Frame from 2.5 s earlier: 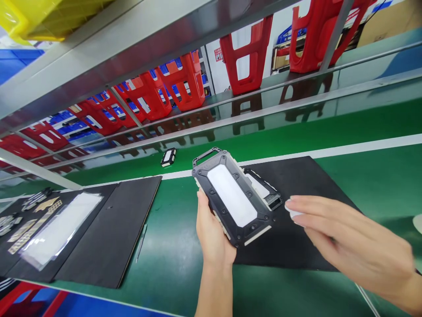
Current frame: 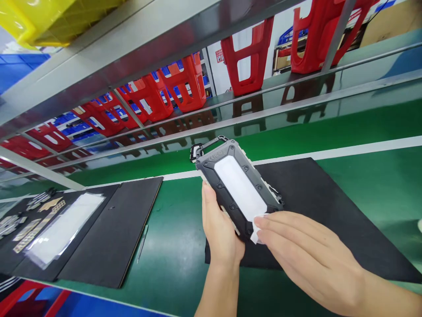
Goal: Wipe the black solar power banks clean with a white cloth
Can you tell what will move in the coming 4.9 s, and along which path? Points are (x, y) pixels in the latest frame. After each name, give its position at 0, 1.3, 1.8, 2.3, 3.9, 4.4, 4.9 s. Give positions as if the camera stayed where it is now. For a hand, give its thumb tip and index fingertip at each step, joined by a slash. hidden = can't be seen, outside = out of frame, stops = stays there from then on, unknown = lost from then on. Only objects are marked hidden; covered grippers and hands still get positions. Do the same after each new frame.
black solar power bank: (239, 188) (225, 185) (225, 184) (229, 184) (204, 168) (211, 168) (228, 172)
white cloth: (257, 230) hidden (308, 288) (286, 212) (262, 147) hidden hidden
black solar power bank: (196, 151) hidden hidden hidden (241, 140) hidden hidden
left hand: (204, 183)/(212, 171) (194, 183)/(206, 165) (193, 182)/(204, 164) (197, 182)/(210, 164) (179, 163)/(184, 152) (181, 163)/(192, 148) (197, 162)/(207, 147)

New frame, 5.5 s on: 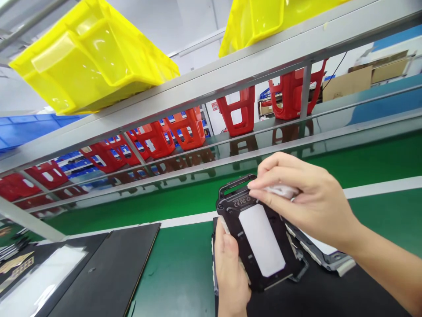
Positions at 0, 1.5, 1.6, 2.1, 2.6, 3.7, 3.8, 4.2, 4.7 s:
black solar power bank: (260, 238) (251, 233) (250, 233) (246, 230) (244, 229) (231, 225) stops
white cloth: (282, 191) (253, 212) (251, 212) (261, 223) (218, 215) (265, 250) (264, 270) (262, 243) (272, 257)
left hand: (226, 227)/(227, 204) (215, 222)/(223, 203) (217, 223)/(227, 204) (215, 220)/(220, 200) (206, 226)/(224, 204) (201, 221)/(214, 203) stops
right hand: (258, 185)/(258, 192) (268, 213)/(263, 220) (262, 215)/(256, 220) (270, 228)/(260, 229) (227, 220)/(221, 218) (286, 274)/(271, 277) (286, 294)/(264, 294) (275, 240)/(262, 246) (286, 273)/(271, 275)

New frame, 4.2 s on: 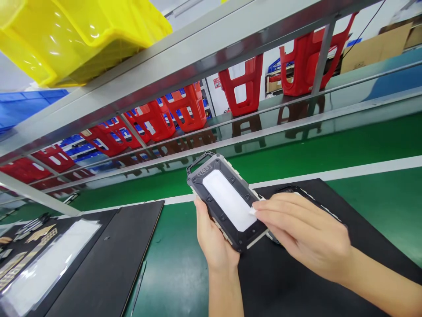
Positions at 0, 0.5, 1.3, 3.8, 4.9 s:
black solar power bank: (228, 200) (228, 198) (239, 205) (234, 222) (230, 225)
white cloth: (256, 212) (265, 224) (282, 246) (253, 211) (257, 222)
left hand: (197, 196)/(210, 179) (198, 197)/(208, 180) (213, 196)/(231, 181) (199, 206)/(239, 182) (194, 213)/(235, 184)
right hand: (269, 210)/(256, 214) (277, 237)/(263, 239) (264, 234)/(258, 220) (273, 220)/(254, 219) (273, 234)/(257, 234)

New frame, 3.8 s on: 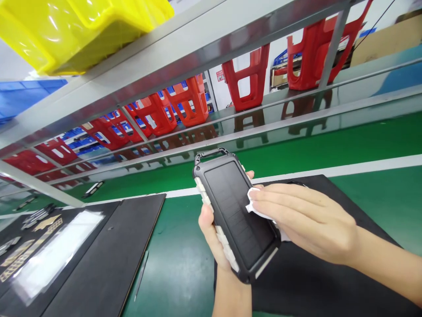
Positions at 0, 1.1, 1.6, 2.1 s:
black solar power bank: (237, 214) (233, 217) (224, 213) (230, 214)
white cloth: (257, 203) (261, 214) (336, 272) (297, 218)
left hand: (202, 198)/(243, 175) (197, 204)/(239, 176) (188, 199)/(233, 173) (196, 203)/(238, 173)
right hand: (278, 212)/(258, 211) (278, 226)/(261, 226) (302, 229)/(287, 231) (305, 219)/(309, 221)

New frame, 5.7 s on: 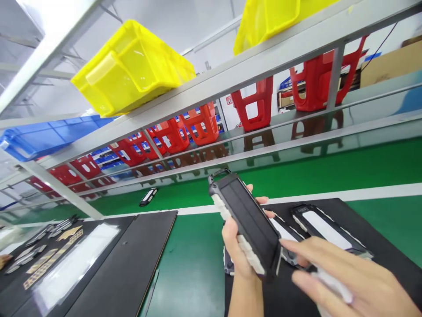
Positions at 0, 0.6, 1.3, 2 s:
black solar power bank: (246, 222) (301, 106) hidden hidden
white cloth: (332, 289) (406, 199) hidden hidden
left hand: (230, 212)/(247, 191) (376, 183)/(238, 100) unknown
right hand: (300, 266)/(282, 243) (363, 130)/(312, 142) unknown

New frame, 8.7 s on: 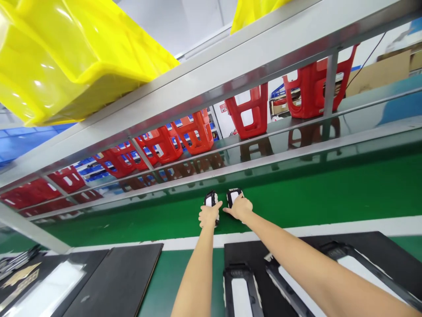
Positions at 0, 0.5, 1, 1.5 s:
black solar power bank: (211, 201) (233, 196) (260, 189) (316, 222)
white cloth: hidden (288, 211) (413, 279) hidden
black solar power bank: hidden (272, 191) (339, 210) outside

